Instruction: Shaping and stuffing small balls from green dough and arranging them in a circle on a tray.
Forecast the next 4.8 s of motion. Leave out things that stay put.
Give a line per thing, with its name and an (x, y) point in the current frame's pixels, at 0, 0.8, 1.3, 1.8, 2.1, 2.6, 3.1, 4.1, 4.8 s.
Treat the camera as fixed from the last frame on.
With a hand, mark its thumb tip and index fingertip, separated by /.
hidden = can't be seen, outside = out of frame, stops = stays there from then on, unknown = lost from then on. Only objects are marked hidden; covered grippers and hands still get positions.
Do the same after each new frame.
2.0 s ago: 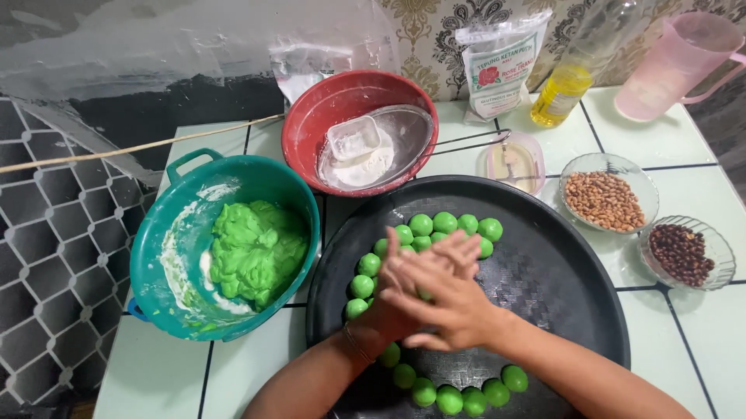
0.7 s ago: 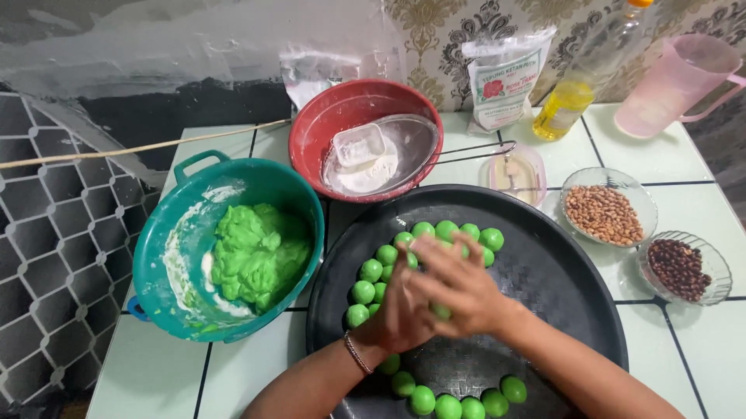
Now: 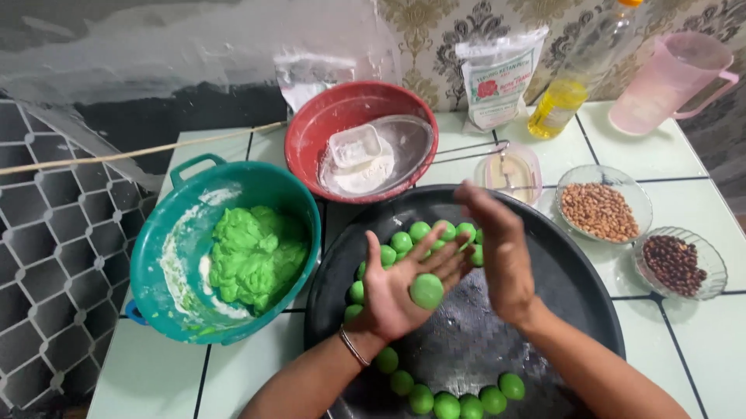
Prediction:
smooth green dough ball: (427, 291) (443, 296) (435, 287) (426, 278) (440, 269) (427, 267) (421, 269) hidden hidden
left hand: (363, 231)/(445, 219) (394, 239)/(443, 227) (367, 229)/(439, 226) (361, 224)/(441, 218) (378, 226)/(451, 234) (375, 226)/(447, 226) (421, 243)/(434, 222) (381, 230)/(461, 232) (389, 239)/(469, 247)
right hand: (512, 255)/(474, 198) (421, 298)/(404, 266) (415, 315)/(387, 294) (442, 323)/(424, 266) (439, 265)/(426, 233) (483, 291)/(451, 261) (426, 282)/(433, 239) (433, 285)/(407, 257) (421, 347)/(386, 303)

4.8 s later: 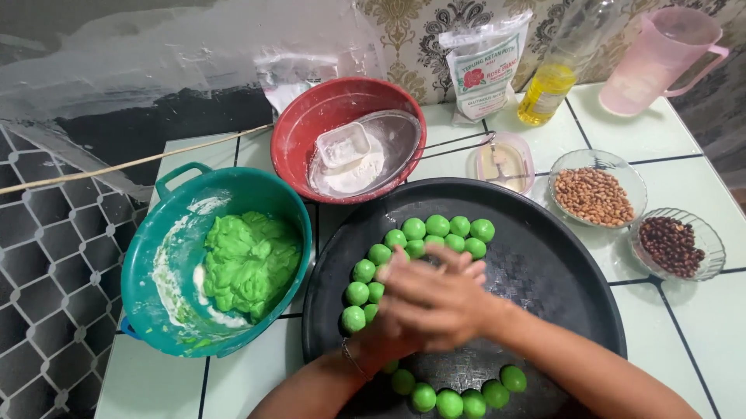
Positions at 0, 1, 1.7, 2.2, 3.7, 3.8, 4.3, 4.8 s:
left hand: (381, 240)/(462, 243) (379, 235)/(460, 234) (384, 233)/(461, 241) (380, 232)/(464, 235) (374, 233)/(453, 234) (372, 236)/(450, 233) (345, 229)/(435, 212) (344, 225)/(429, 208)
right hand: (417, 349)/(380, 307) (428, 338)/(393, 307) (417, 291)/(388, 274) (418, 368)/(378, 337) (411, 371)/(370, 339) (401, 359)/(369, 345) (492, 289)/(456, 230) (421, 301)/(412, 249)

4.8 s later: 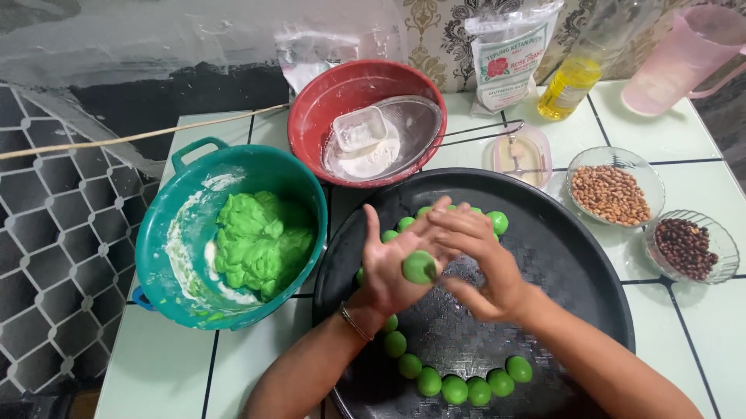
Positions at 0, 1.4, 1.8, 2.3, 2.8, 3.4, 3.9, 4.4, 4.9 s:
smooth green dough ball: (420, 268) (369, 329) stops
left hand: (363, 208)/(450, 195) (382, 195)/(381, 186) (380, 193)/(384, 185) (373, 193)/(382, 187) (378, 199)/(387, 191) (291, 246)/(280, 211) (255, 222)/(265, 224) (245, 228)/(258, 222) (259, 250)/(248, 213)
right hand: (440, 287)/(435, 234) (378, 344)/(365, 319) (368, 338)/(360, 322) (368, 341)/(364, 322) (367, 341)/(362, 313) (300, 258)/(294, 250) (292, 226)/(279, 209) (237, 265)/(263, 194) (266, 233)/(261, 214)

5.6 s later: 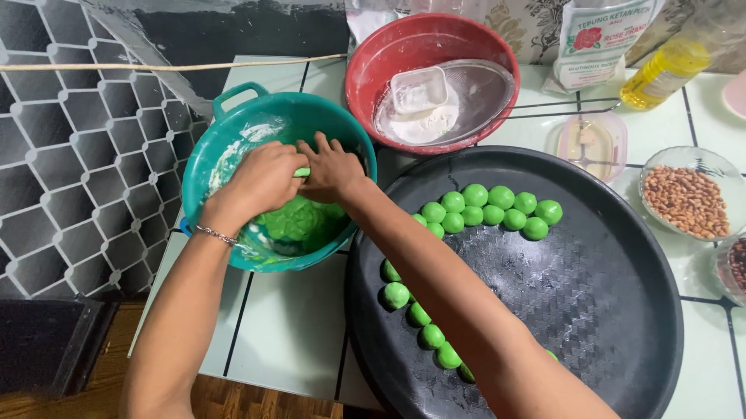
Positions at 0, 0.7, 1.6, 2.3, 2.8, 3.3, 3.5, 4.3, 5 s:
small lump of green dough: (300, 172) (287, 175) (253, 116) (257, 135) (287, 160) (287, 160) (261, 128) (298, 128) (537, 210)
left hand: (298, 183)/(298, 174) (298, 179)/(306, 175) (255, 125)/(255, 103) (265, 143)/(267, 110) (296, 173)/(298, 171) (297, 165)/(302, 159) (269, 120)/(275, 113) (263, 101)/(303, 98) (528, 220)/(541, 206)
right hand: (295, 188)/(302, 146) (302, 185)/(302, 163) (295, 188)/(317, 166) (308, 172)/(302, 149) (296, 189)/(303, 154) (300, 173)/(313, 166) (292, 174)/(319, 161) (344, 151)/(318, 96) (549, 206)/(516, 173)

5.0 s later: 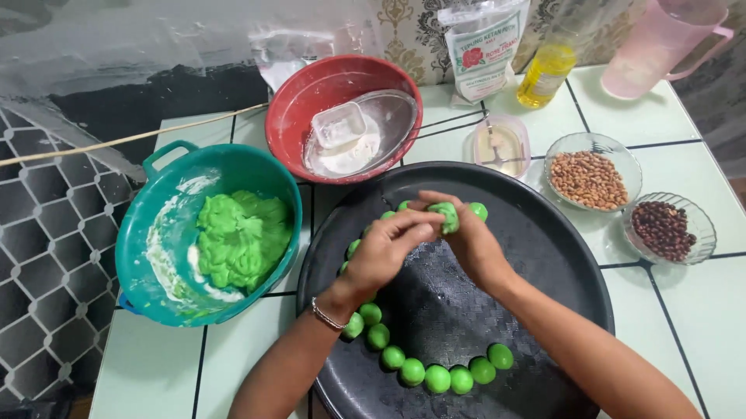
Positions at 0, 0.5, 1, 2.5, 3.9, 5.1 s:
small lump of green dough: (443, 218) (431, 237) (391, 245) (368, 204) hidden hidden
left hand: (435, 228)/(444, 213) (422, 224)/(437, 221) (407, 218)/(412, 224) (360, 182)/(400, 199) (372, 194)/(438, 199) (408, 210)/(475, 227)
right hand: (451, 211)/(421, 187) (423, 249)/(414, 207) (472, 206)/(455, 166) (484, 155)/(480, 152) (387, 328)/(359, 287) (383, 323)/(359, 288)

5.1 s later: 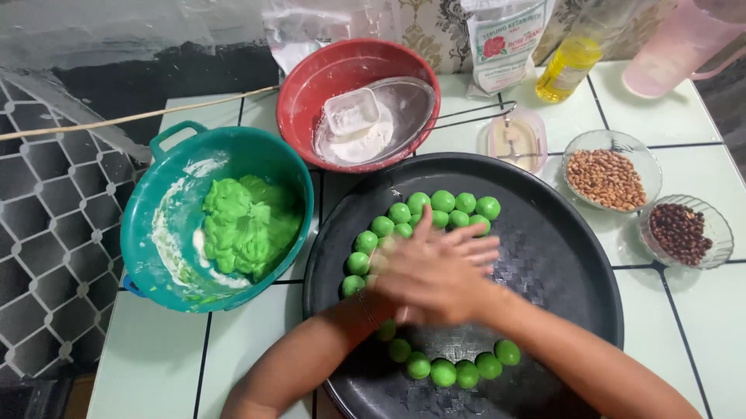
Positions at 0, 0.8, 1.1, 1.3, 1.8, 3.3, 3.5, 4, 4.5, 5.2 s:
left hand: (425, 205)/(491, 226) (415, 199)/(482, 223) (390, 175)/(462, 191) (398, 183)/(461, 196) (416, 197)/(478, 209) (404, 205)/(474, 220) (396, 202)/(472, 214) stops
right hand: (399, 318)/(374, 282) (395, 311)/(364, 286) (419, 268)/(407, 234) (423, 246)/(411, 214) (451, 230)/(443, 193) (417, 293)/(405, 266) (447, 242)/(436, 209) (461, 243)/(440, 217) (440, 322)/(393, 285) (459, 243)/(444, 227)

